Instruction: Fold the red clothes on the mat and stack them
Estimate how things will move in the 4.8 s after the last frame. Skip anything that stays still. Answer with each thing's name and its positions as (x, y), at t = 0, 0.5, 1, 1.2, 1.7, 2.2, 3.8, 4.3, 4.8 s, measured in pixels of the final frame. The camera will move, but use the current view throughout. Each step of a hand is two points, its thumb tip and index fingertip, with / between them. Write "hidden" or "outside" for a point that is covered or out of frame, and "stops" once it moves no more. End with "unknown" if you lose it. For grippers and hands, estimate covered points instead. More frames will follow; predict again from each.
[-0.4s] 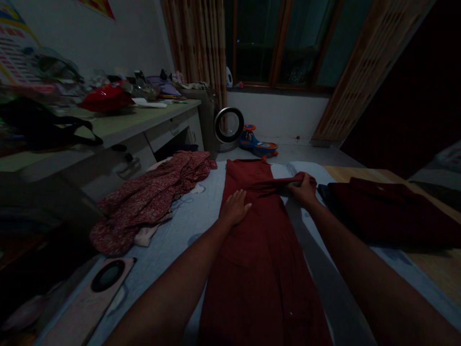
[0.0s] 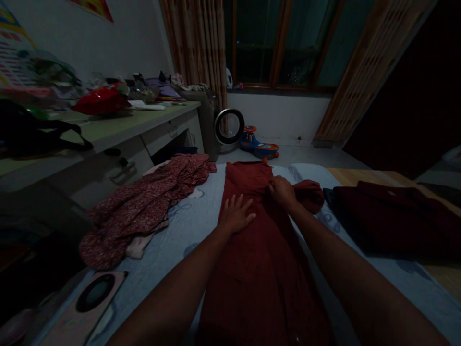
red long-sleeved shirt: (258, 240) (254, 235) (252, 229) (252, 230) (252, 229) (250, 227) (255, 238) stops
left hand: (255, 215)/(252, 200) (245, 197)/(243, 189) (243, 180)/(239, 174) (241, 176)/(237, 172) (234, 173)/(232, 168) (232, 172)/(233, 169) (261, 191)/(251, 182) unknown
right hand: (272, 185)/(270, 186) (275, 185)/(276, 182) (278, 182)/(277, 182) (283, 179)/(281, 179) (286, 182)/(285, 179) (253, 190)/(252, 184) (339, 168)/(338, 169) unknown

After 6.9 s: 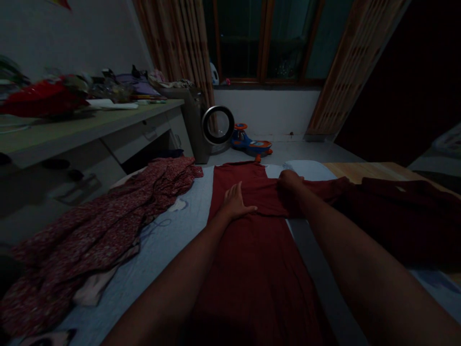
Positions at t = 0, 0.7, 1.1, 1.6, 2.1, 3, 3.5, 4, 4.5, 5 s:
red long-sleeved shirt: (249, 244) (249, 244) (250, 244) (250, 247) (252, 251) (256, 269) (253, 258) (251, 255) stops
left hand: (256, 208)/(242, 182) (259, 210)/(245, 188) (252, 199)/(246, 189) (237, 208)/(241, 208) (251, 226)/(247, 209) (221, 287)/(231, 271) (210, 279)/(218, 274) (213, 284)/(223, 278) (217, 283)/(225, 281) (217, 285)/(224, 281)
right hand: (279, 181)/(281, 181) (274, 189)/(278, 182) (273, 204)/(272, 193) (244, 248)/(239, 226) (255, 306)/(248, 267) (247, 341)/(230, 336) (229, 296)/(237, 299) (234, 287)/(232, 282) (229, 284)/(228, 280) (232, 281)/(229, 279)

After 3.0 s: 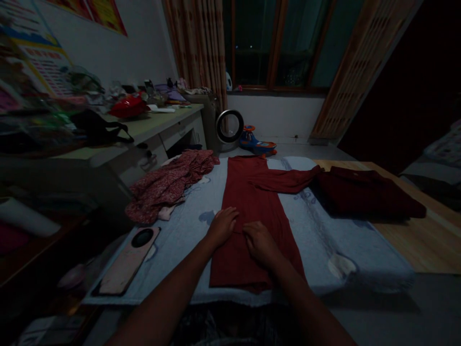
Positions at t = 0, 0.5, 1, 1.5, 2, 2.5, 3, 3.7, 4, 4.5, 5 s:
left hand: (234, 220)/(240, 214) (228, 215)/(232, 214) (229, 218)/(235, 216) (232, 217)/(236, 217) (232, 217)/(236, 217) (231, 217)/(235, 216) (232, 216)/(235, 216) (227, 212)/(231, 214) stops
right hand: (248, 234)/(239, 233) (239, 220)/(243, 225) (241, 218)/(241, 217) (239, 217)/(238, 218) (240, 218)/(238, 218) (238, 216)/(239, 218) (238, 216)/(238, 217) (240, 218)/(238, 216) (237, 215)/(237, 214) (235, 215)/(236, 214) (247, 219)/(248, 217)

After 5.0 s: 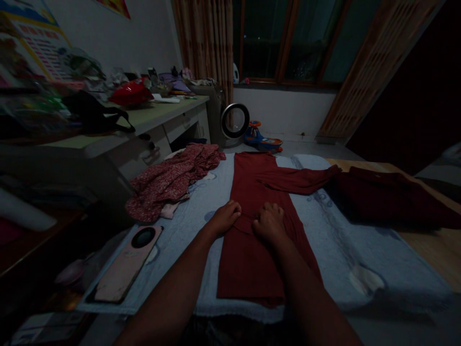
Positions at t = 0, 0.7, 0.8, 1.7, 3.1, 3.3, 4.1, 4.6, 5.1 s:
right hand: (257, 221)/(258, 219) (243, 216)/(243, 214) (244, 216)/(244, 214) (243, 215)/(243, 213) (244, 216)/(244, 214) (247, 218)/(247, 215) (245, 218)/(244, 215) (237, 212)/(237, 212) (248, 218)/(248, 219)

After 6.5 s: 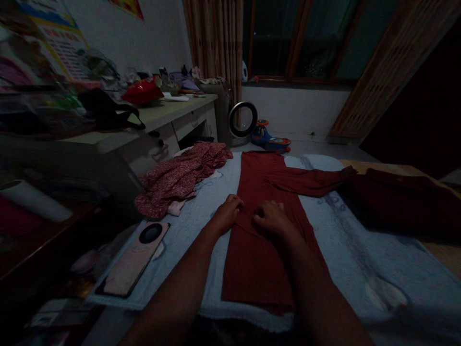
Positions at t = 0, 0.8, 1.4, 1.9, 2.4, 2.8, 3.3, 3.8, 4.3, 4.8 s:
left hand: (237, 211)/(245, 207) (238, 211)/(243, 210) (237, 212)/(242, 210) (245, 224)/(244, 208) (252, 228)/(252, 212) (259, 235)/(252, 215) (263, 250)/(265, 232) (262, 252)/(265, 234) (261, 242)/(262, 227) (255, 240)/(252, 223)
right hand: (256, 217)/(258, 219) (250, 212)/(247, 211) (248, 241)/(239, 232) (255, 258)/(251, 235) (261, 257)/(265, 232) (264, 261)/(268, 236) (272, 264)/(268, 242) (272, 265)/(269, 243) (272, 266)/(269, 244) (260, 246)/(258, 227)

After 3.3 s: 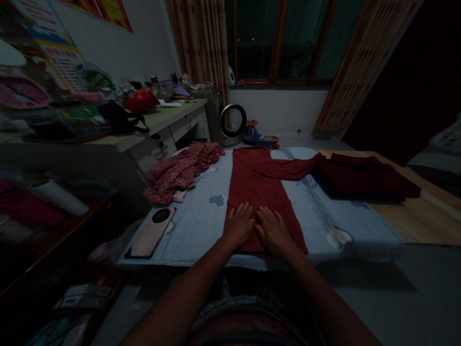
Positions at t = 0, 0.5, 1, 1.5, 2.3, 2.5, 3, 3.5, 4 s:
left hand: (252, 219)/(254, 207) (252, 221)/(254, 209) (250, 214)/(251, 204) (246, 214)/(243, 202) (250, 209)/(247, 198) (250, 210)/(247, 198) (247, 192)/(246, 183) (244, 179)/(243, 175) (240, 170)/(238, 166)
right hand: (259, 226)/(256, 213) (258, 228)/(257, 214) (259, 228)/(256, 215) (250, 216)/(248, 204) (257, 215)/(253, 202) (256, 216)/(254, 202) (255, 181)/(251, 176) (252, 170)/(251, 168) (250, 175)/(248, 170)

